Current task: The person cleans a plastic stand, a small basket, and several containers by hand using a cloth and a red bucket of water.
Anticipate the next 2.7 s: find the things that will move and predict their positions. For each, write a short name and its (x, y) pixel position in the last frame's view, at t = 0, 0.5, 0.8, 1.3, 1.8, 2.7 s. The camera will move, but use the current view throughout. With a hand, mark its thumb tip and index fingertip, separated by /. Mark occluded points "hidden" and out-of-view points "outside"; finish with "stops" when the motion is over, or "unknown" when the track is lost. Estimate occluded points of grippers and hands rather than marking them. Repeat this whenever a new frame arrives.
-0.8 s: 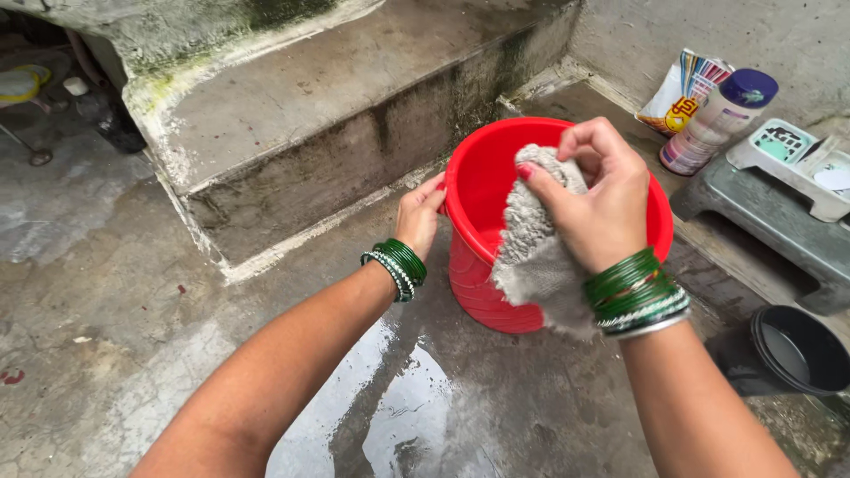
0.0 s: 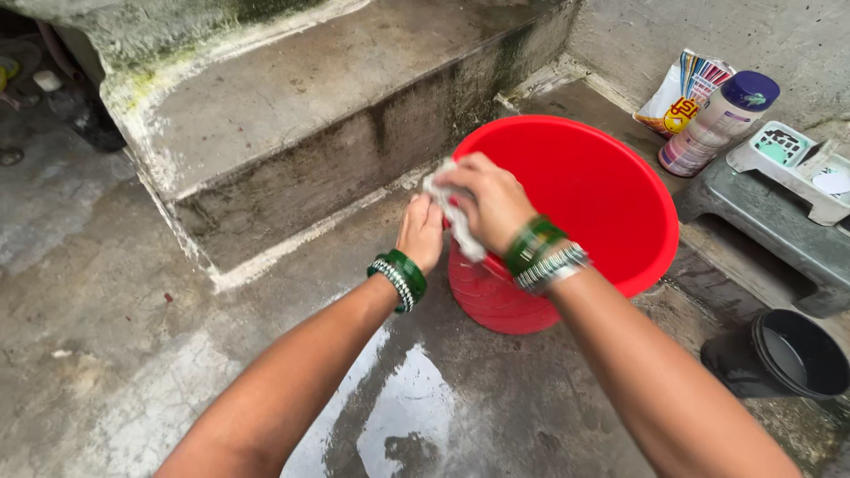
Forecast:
red plastic bucket: (551, 223) (548, 228) (560, 238) (535, 247) (536, 232) (537, 244)
grey cleaning cloth: (457, 212) (612, 289) (639, 275) (738, 302) (598, 237) (569, 241)
left hand: (439, 198)/(444, 200) (441, 195)/(446, 173) (516, 306)/(531, 255) (553, 189)/(521, 185) (571, 179)/(561, 171) (545, 165)/(544, 157)
right hand: (457, 188)/(441, 173) (623, 310)/(596, 301) (659, 301)/(634, 285) outside (547, 214)/(609, 172) (496, 238)/(553, 197)

